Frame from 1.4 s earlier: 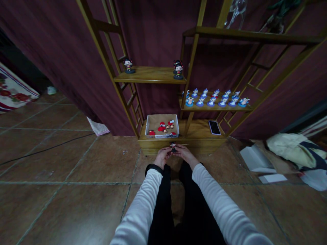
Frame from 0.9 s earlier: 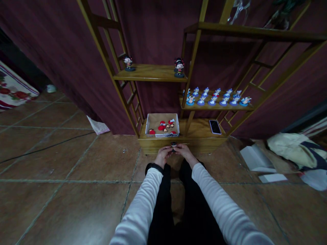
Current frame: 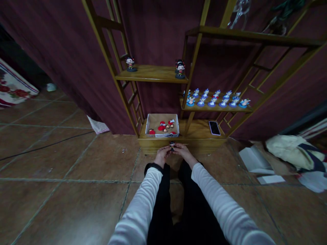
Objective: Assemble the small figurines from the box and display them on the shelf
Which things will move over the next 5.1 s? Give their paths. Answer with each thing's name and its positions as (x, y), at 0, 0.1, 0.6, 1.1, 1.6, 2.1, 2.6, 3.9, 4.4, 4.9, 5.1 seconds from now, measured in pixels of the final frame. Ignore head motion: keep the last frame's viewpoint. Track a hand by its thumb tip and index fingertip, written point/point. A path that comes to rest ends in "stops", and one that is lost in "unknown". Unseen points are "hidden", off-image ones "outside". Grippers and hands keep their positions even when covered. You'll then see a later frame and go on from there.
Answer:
left hand: (172, 148)/(170, 147) (171, 148)/(170, 147) (172, 148)/(171, 147) (173, 149)/(171, 148) (173, 149)/(171, 148) (176, 153)/(174, 147) (176, 154)/(175, 149) (175, 153)/(171, 149) (173, 148)/(172, 148) (175, 151)/(174, 151) (176, 152)/(175, 152)
right hand: (173, 149)/(174, 147) (174, 149)/(174, 147) (174, 149)/(176, 148) (174, 149)/(176, 148) (174, 150)/(175, 147) (175, 149)/(176, 147) (177, 150)/(176, 148) (176, 150)/(176, 147) (176, 149)/(177, 146) (176, 152)/(177, 151) (177, 153)/(178, 152)

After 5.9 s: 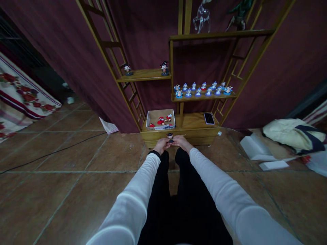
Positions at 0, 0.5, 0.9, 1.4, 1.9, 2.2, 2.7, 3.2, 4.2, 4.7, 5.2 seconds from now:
left hand: (170, 140)/(170, 139) (169, 141)/(169, 140) (169, 138)/(169, 137) (171, 133)/(171, 134) (170, 135)/(171, 135) (172, 137)/(171, 134) (173, 138)/(171, 132) (172, 138)/(171, 132) (170, 134)/(170, 134) stops

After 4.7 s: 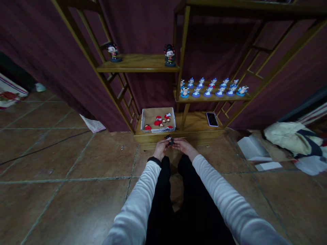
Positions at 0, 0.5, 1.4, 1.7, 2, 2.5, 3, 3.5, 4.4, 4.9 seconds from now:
small black-haired figurine: (169, 140) (170, 140) (186, 139) (195, 141) (199, 141) (201, 141) (206, 143) (206, 144) (201, 142) (179, 139)
left hand: (170, 141)/(170, 141) (171, 141)/(170, 140) (186, 140)/(185, 139) (195, 143)/(195, 140) (198, 143)/(198, 140) (200, 143)/(200, 140) (204, 145)/(205, 142) (206, 147)/(207, 145) (199, 145)/(200, 142) (180, 142)/(179, 140)
right hand: (174, 142)/(173, 139) (175, 142)/(174, 139) (189, 141)/(190, 139) (198, 144)/(199, 142) (201, 145)/(202, 142) (202, 146)/(204, 143) (205, 147)/(207, 144) (206, 149)/(209, 146) (200, 146)/(202, 143) (179, 143)/(181, 140)

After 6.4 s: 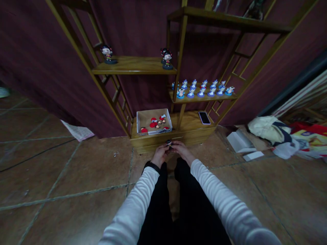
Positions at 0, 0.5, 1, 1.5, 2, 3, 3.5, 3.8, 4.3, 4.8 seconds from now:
left hand: (170, 148)/(169, 145) (168, 143)/(167, 142) (165, 143)/(164, 144) (167, 145)/(165, 144) stops

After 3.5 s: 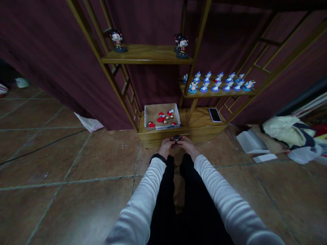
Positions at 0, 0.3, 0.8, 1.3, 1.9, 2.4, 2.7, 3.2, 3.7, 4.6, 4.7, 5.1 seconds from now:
small black-haired figurine: (176, 139) (176, 139) (176, 138) (176, 137) (176, 137) (178, 137) (178, 137) (183, 138) (180, 139) (177, 137) stops

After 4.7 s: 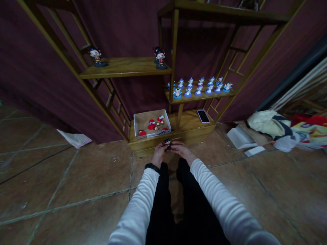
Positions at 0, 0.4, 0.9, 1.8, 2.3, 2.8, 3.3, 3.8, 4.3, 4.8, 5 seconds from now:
small black-haired figurine: (168, 144) (169, 144) (170, 144) (173, 142) (175, 142) (176, 143) (174, 144) (171, 144) stops

